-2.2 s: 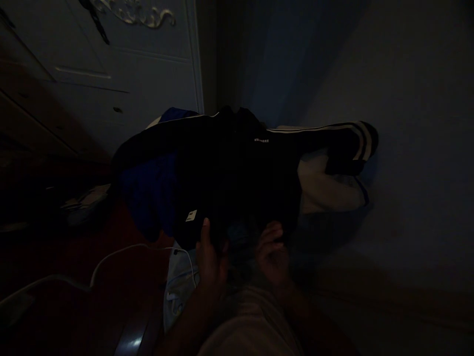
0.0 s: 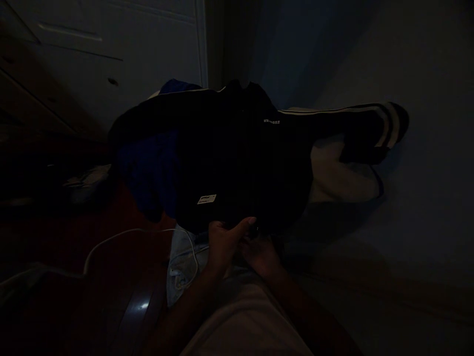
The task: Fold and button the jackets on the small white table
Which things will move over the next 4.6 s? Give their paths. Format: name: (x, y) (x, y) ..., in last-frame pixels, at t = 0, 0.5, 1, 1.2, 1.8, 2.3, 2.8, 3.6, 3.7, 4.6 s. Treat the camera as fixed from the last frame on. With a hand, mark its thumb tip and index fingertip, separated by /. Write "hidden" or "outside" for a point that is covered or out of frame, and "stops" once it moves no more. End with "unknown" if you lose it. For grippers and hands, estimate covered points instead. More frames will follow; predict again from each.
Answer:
left hand: (254, 218)/(247, 227) (250, 218)/(242, 231) (251, 217)/(245, 224) (250, 213)/(244, 217) (246, 202)/(238, 213) (246, 204)/(238, 217) (246, 206)/(238, 222) (249, 216)/(239, 228) (248, 220)/(238, 230) (243, 224)/(237, 232)

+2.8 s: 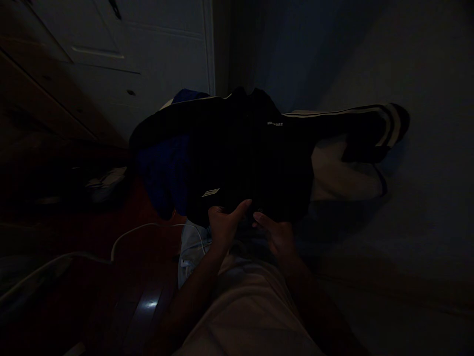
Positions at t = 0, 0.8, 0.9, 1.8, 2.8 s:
left hand: (250, 200)/(242, 214) (252, 208)/(243, 219) (251, 212)/(243, 221) (246, 215)/(241, 223) (248, 211)/(248, 224)
right hand: (254, 213)/(258, 213) (255, 210)/(259, 213) (255, 209)/(259, 213) (251, 208)/(255, 218) (253, 204)/(255, 214)

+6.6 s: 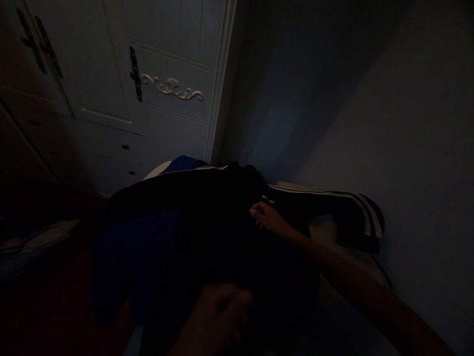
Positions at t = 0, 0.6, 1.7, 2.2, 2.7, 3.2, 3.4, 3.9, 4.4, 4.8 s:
black jacket with white sleeve stripes: (243, 247) (247, 239) (241, 238) (240, 236) (240, 232) (242, 237) (243, 233) (243, 238) stops
left hand: (244, 289)/(247, 308) (252, 226)/(238, 213) (259, 222)/(246, 213) (258, 223)/(246, 213) (258, 222)/(246, 213) (257, 222)/(247, 213) (254, 223)/(244, 211) (256, 236)/(242, 221) stops
right hand: (250, 210)/(251, 212) (258, 210)/(260, 212) (251, 184)/(249, 188) (246, 181)/(248, 178) unknown

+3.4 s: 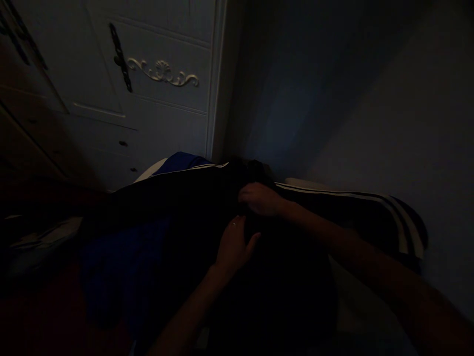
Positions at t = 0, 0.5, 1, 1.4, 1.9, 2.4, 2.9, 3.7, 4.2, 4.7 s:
black jacket with white sleeve stripes: (244, 245) (245, 251) (245, 252) (243, 249) (243, 243) (242, 245) (243, 247) (242, 238) (243, 236) (243, 240)
left hand: (257, 234)/(246, 217) (260, 249)/(244, 228) (260, 252)/(245, 227) (260, 251)/(244, 228) (252, 212)/(247, 213) (247, 210)/(247, 216) (247, 213)/(246, 218) (220, 174)/(215, 165) (214, 155)/(212, 164) (241, 186)/(242, 181)
right hand: (249, 201)/(239, 201) (255, 241)/(254, 233) (250, 219)/(251, 220) (247, 194)/(246, 196) (249, 198)/(249, 202) (250, 203)/(249, 206) (247, 200)/(246, 202) (256, 174)/(257, 175) (269, 176)/(265, 173) (253, 192)/(245, 187)

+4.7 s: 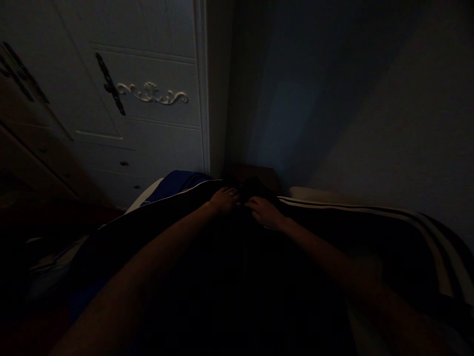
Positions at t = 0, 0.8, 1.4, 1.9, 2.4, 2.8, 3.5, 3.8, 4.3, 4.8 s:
black jacket with white sleeve stripes: (244, 269) (247, 279) (248, 281) (246, 281) (244, 281) (245, 274) (245, 274) (244, 276) (238, 281) (248, 283)
left hand: (240, 205)/(242, 199) (252, 235)/(244, 219) (252, 251)/(246, 237) (250, 254)/(250, 245) (251, 255)/(251, 246) (252, 255)/(251, 244) (253, 257)/(252, 246) (252, 257)/(252, 244) (245, 257)/(248, 258) outside
right hand: (254, 212)/(244, 206) (262, 218)/(257, 217) (251, 217)/(250, 216) (248, 237)/(250, 235) (249, 199)/(250, 200) (246, 187)/(248, 187) (246, 184)/(248, 184) (246, 182)/(247, 182) (245, 242)/(240, 232) outside

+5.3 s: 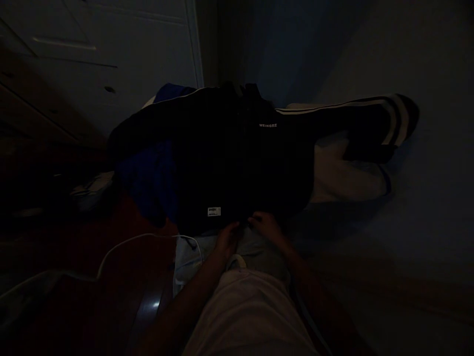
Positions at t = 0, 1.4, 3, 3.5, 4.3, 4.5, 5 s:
black jacket with white sleeve stripes: (245, 163) (243, 173) (239, 165) stops
left hand: (241, 223)/(240, 225) (249, 254)/(251, 275) (245, 179)/(247, 174) (232, 115)/(232, 105) (230, 110)/(228, 104) stops
right hand: (249, 218)/(252, 224) (260, 250)/(255, 253) (257, 129)/(259, 124) (245, 109)/(246, 107) (238, 109)/(236, 105) (240, 106)/(237, 104) (240, 104)/(231, 104)

